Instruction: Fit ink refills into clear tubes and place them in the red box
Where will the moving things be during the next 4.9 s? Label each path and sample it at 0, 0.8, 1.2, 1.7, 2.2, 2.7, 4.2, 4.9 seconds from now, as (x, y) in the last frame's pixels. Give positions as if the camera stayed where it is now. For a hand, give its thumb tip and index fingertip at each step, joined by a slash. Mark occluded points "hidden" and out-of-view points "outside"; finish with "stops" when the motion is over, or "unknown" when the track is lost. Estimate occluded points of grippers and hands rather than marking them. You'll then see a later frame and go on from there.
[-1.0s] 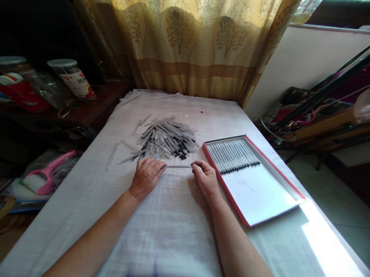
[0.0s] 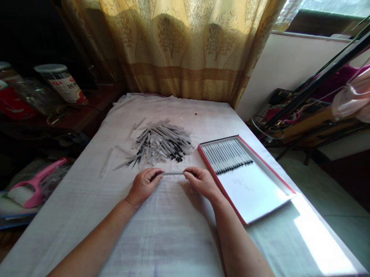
clear pen tube: (174, 173) (247, 146) (244, 146) (242, 146) (244, 149) stops
black ink refill: hidden hidden hidden hidden hidden hidden (194, 142) (190, 154)
left hand: (161, 175)/(164, 172) (162, 175)/(165, 171) (162, 176)/(165, 172) (162, 175)/(165, 172) (162, 176)/(166, 173) (162, 176)/(166, 173) (156, 170)/(157, 167) (156, 171)/(158, 167)
right hand: (184, 173)/(181, 175) (253, 151)/(253, 150) (250, 153)/(248, 153) (242, 146)/(240, 144) (191, 152)/(190, 154) (189, 154)/(190, 156) (201, 143)/(200, 143) (206, 147)/(204, 148)

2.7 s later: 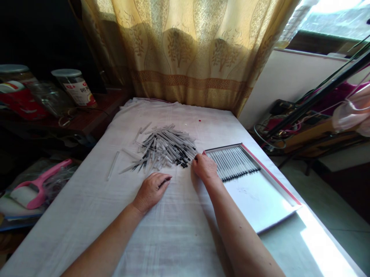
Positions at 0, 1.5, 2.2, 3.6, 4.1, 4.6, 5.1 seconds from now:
clear pen tube: hidden (167, 171) (170, 171) (171, 171) (173, 176) stops
black ink refill: hidden (200, 148) (197, 161) hidden hidden hidden hidden
small black pen end plug: hidden hidden hidden (186, 163) (187, 174) (185, 175) (185, 176)
left hand: (168, 181)/(172, 178) (162, 175)/(164, 172) (163, 176)/(164, 172) (162, 177)/(164, 174) (163, 180)/(165, 177) (164, 181)/(167, 177) (165, 182)/(168, 178)
right hand: (195, 160)/(195, 162) (208, 150)/(206, 149) (213, 154)/(211, 155) (186, 166)/(184, 164) (188, 174)/(186, 173) (186, 177)/(183, 175) (186, 177)/(184, 179)

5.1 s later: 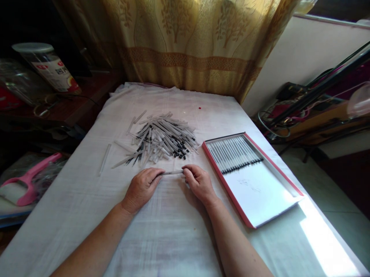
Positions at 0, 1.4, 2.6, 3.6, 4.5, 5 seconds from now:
clear pen tube: (171, 172) (173, 170) (174, 172) (185, 163) (173, 179) (171, 177)
small black pen end plug: (183, 170) (188, 170) (188, 171) (198, 164) hidden hidden
left hand: (161, 176)/(165, 172) (159, 174)/(160, 172) (162, 176)/(162, 175) (159, 159)/(160, 156) (162, 180)/(164, 178) (161, 177)/(162, 173)
right hand: (184, 171)/(182, 172) (190, 170)/(187, 168) (189, 169)/(187, 168) (198, 163)/(196, 164) (183, 181)/(179, 180) (180, 180)/(175, 179)

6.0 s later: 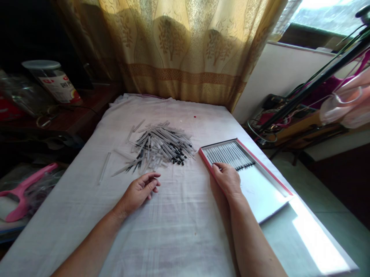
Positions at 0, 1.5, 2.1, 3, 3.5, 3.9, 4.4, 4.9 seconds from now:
clear pen tube: hidden hidden hidden hidden hidden (142, 177) (150, 177) (152, 177)
black ink refill: hidden hidden (189, 156) (188, 163) (184, 167) (183, 169) (184, 168) (180, 169)
left hand: (159, 181)/(159, 176) (158, 180)/(158, 176) (155, 178)/(156, 176) (147, 177)/(153, 174) (149, 178)/(148, 176) (144, 176)/(150, 172) (147, 179)/(147, 176) (149, 181)/(150, 178)
right hand: (214, 165)/(212, 165) (193, 161)/(194, 159) (194, 162)/(193, 161) (200, 161)/(199, 160) (203, 160)/(202, 161) stops

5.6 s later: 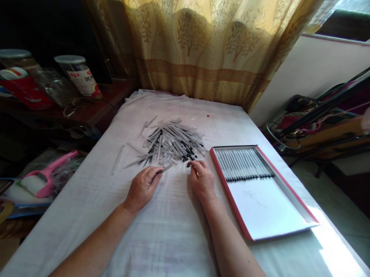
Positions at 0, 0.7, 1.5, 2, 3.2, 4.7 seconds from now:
clear pen tube: (162, 170) (166, 174) (170, 178) (171, 179) (173, 174) (175, 175)
small black pen end plug: (189, 164) (185, 169) (182, 176) (182, 178) (188, 174) (191, 175)
left hand: (161, 175)/(163, 171) (163, 177)/(166, 173) (166, 181)/(169, 176) (166, 182)/(169, 177) (163, 179)/(164, 174) (162, 179)/(163, 173)
right hand: (192, 168)/(186, 163) (186, 172)/(182, 168) (182, 177)/(180, 175) (182, 179)/(180, 180) (189, 176)/(187, 177) (193, 175)/(191, 176)

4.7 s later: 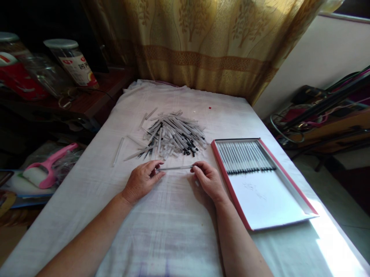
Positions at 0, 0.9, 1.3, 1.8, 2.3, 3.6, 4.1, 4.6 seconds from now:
clear pen tube: (176, 168) (187, 160) (195, 159) (196, 158) (193, 161) (179, 169) (231, 155) (223, 155)
small black pen end plug: (192, 167) (202, 158) hidden hidden hidden hidden hidden hidden
left hand: (162, 171)/(163, 165) (175, 165)/(174, 162) (173, 158)/(176, 152) (174, 157)/(176, 155) (168, 165)/(170, 162) (169, 166)/(169, 162) (169, 166)/(169, 157) (168, 165)/(168, 159)
right hand: (194, 167)/(192, 169) (203, 160)/(202, 159) (213, 158)/(214, 159) (216, 158)/(216, 159) (213, 160)/(214, 160) (189, 171)/(184, 172) (239, 158)/(236, 158) (228, 162)/(225, 162)

